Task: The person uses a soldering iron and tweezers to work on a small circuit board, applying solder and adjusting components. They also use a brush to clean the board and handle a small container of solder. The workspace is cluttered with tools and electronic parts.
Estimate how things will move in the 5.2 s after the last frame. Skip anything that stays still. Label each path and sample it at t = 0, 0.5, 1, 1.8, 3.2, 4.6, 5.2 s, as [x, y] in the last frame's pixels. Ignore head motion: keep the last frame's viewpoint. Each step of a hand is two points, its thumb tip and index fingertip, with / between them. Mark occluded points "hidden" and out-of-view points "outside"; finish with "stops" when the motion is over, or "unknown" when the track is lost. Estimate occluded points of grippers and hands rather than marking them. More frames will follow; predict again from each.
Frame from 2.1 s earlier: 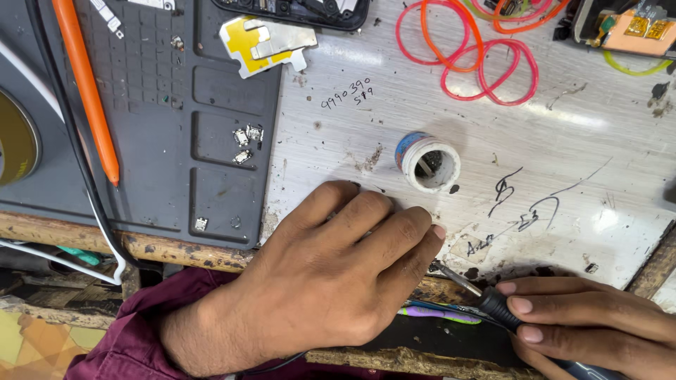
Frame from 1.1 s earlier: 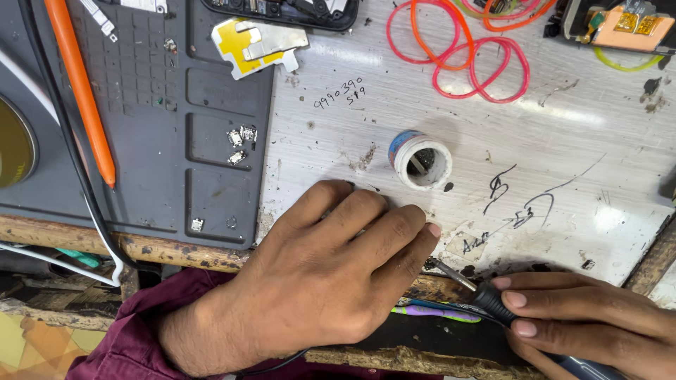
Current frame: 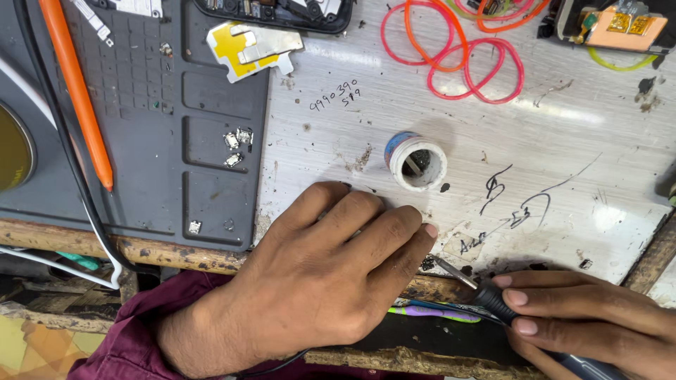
dark blue soldering iron: [526, 327] [524, 328] [525, 330] [571, 341] outside outside outside
small black circuit board: [427, 264] [425, 264] [426, 266] [435, 282] [535, 354] [440, 286] [498, 321]
left hand: [400, 274]/[420, 231] [400, 273]/[419, 231] [400, 272]/[420, 232] [404, 284]/[417, 258] [504, 355]/[506, 334] [413, 289]/[430, 264] [500, 366]/[536, 339]
right hand: [510, 336]/[521, 319] [524, 339]/[519, 316] [529, 343]/[523, 318] [524, 300]/[556, 314] [561, 354]/[655, 368] [562, 300]/[666, 323] [518, 315]/[596, 315]

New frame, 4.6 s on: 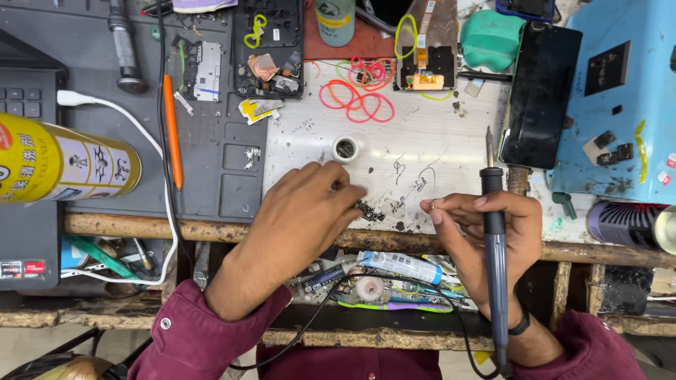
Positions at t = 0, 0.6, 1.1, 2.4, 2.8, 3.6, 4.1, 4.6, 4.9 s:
dark blue soldering iron: [495, 248] [480, 259] [492, 260] [491, 268] [501, 264] [508, 274] [504, 278] [510, 303] [508, 299]
small black circuit board: [369, 211] [401, 219] [410, 236] hidden [424, 250] [413, 252] [420, 254] [429, 269] [431, 265]
left hand: [355, 217]/[359, 197] [393, 222]/[398, 194] [399, 230]/[409, 207] [413, 252]/[428, 227] [421, 256]/[433, 231] [415, 266]/[407, 227] [417, 261]/[402, 233] [433, 273]/[410, 265] [437, 270]/[415, 254]
right hand: [443, 213]/[484, 200] [428, 235]/[460, 213] [428, 246]/[463, 217] [431, 250]/[470, 225] [438, 252]/[480, 222] [445, 268]/[485, 236] [442, 270]/[490, 240] [453, 294]/[493, 277] [452, 281]/[494, 264]

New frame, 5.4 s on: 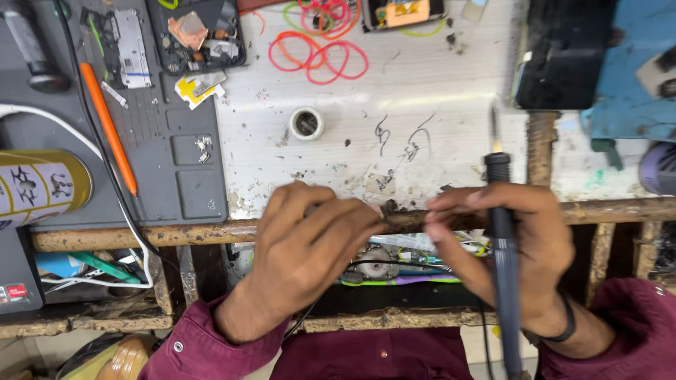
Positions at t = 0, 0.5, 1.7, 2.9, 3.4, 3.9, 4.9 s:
dark blue soldering iron: [505, 251] [518, 220] [532, 230] [514, 242] [552, 213] [538, 214] [516, 236]
small black circuit board: [387, 211] [373, 210] [366, 220] stops
small white solder paste jar: [306, 125] [306, 125] [306, 125] [374, 182] [330, 154] [321, 168] [321, 168]
left hand: [379, 228]/[371, 209] [374, 228]/[363, 209] [322, 144]/[274, 60] [357, 187]/[357, 154] [329, 170]/[316, 136] [337, 300]/[351, 285] [396, 316]/[401, 297]
right hand: [441, 223]/[481, 194] [470, 205]/[514, 166] [478, 214]/[499, 173] [432, 216]/[440, 182] [501, 199]/[478, 184] [492, 196]/[478, 177] [470, 194]/[474, 174]

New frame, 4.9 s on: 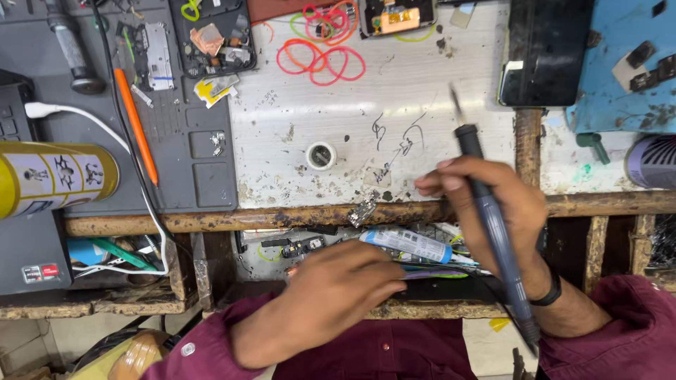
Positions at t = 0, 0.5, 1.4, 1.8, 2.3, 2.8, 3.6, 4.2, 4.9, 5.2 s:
dark blue soldering iron: [489, 214] [448, 256] [406, 215] [405, 213] [399, 213] [399, 211] [403, 200] [398, 205] [391, 202] [386, 203]
small black circuit board: [363, 210] [363, 208] [363, 204] [364, 199] [361, 198] [368, 191] [371, 180] [368, 196] stops
metal tweezers: hidden [352, 224] [303, 179] [304, 172] [293, 174] [279, 176] [297, 179] [271, 182] [274, 190] [282, 187]
left hand: [385, 294]/[390, 276] [339, 229]/[326, 188] [317, 190]/[302, 172] [319, 175]/[295, 165] [311, 179]/[286, 168] [295, 180]/[273, 163] [315, 183]/[294, 167] [294, 185]/[272, 173] [291, 194]/[274, 176] [298, 194]/[280, 176]
right hand: [448, 178]/[452, 161] [386, 246]/[412, 223] [354, 217]/[388, 190] [358, 216]/[384, 181] [364, 216]/[378, 181] [367, 209]/[375, 179] [367, 203]/[381, 166] [385, 200]/[379, 181] [389, 199]/[370, 180] [394, 196]/[362, 178]

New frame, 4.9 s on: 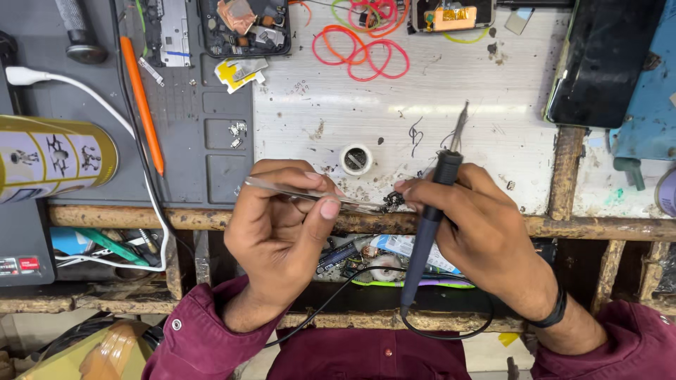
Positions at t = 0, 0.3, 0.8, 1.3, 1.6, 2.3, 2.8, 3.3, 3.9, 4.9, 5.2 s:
dark blue soldering iron: [431, 214] [426, 215] [461, 218] [570, 207] [572, 229] [548, 228] [538, 232] [531, 227] [531, 241] [527, 235] [525, 236]
metal tweezers: [308, 194] [316, 191] [333, 187] [340, 198] [343, 212] [347, 204] stops
left hand: [327, 200]/[310, 179] [334, 200]/[316, 179] [353, 199]/[328, 185] [356, 200]/[342, 186] [364, 209]/[346, 197] [365, 202]/[350, 189] [374, 206]/[354, 192] [375, 202]/[356, 188] stops
right hand: [425, 209]/[413, 189] [432, 207]/[405, 187] [425, 200]/[441, 184] [521, 188]/[530, 145] [532, 200]/[520, 174] [509, 214]/[504, 192] [483, 241]/[485, 214] [475, 242]/[471, 210] [478, 254]/[466, 216] [470, 248]/[462, 210] [470, 248]/[461, 212]

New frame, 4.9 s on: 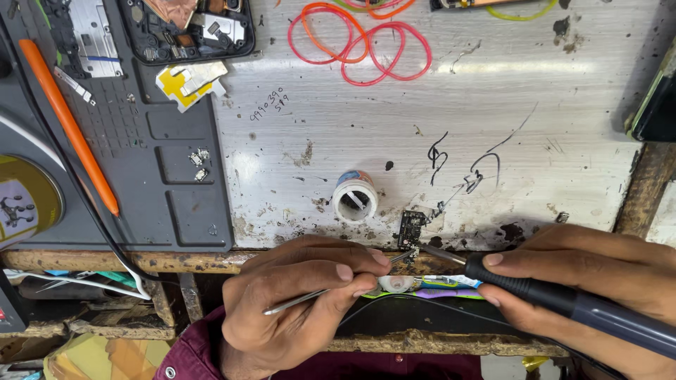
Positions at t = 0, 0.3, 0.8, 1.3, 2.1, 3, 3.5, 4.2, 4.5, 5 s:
dark blue soldering iron: [570, 303] [568, 305] [560, 322] [563, 319] [564, 316] [581, 315] [554, 372] [541, 367] stops
metal tweezers: [333, 286] [332, 289] [333, 290] [334, 293] [332, 292] [329, 279] stops
left hand: [365, 277]/[341, 261] [365, 280]/[341, 262] [366, 281]/[341, 265] [368, 282]/[342, 267] [364, 282]/[339, 267] [357, 276]/[335, 264] [352, 268]/[334, 259] [350, 272]/[334, 265] stops
right hand: [492, 303]/[485, 255] [492, 304]/[483, 259] [479, 303]/[479, 268] [484, 304]/[484, 272] [485, 310]/[483, 277] [498, 303]/[497, 262] [478, 318]/[490, 303] [466, 310]/[478, 297] stops

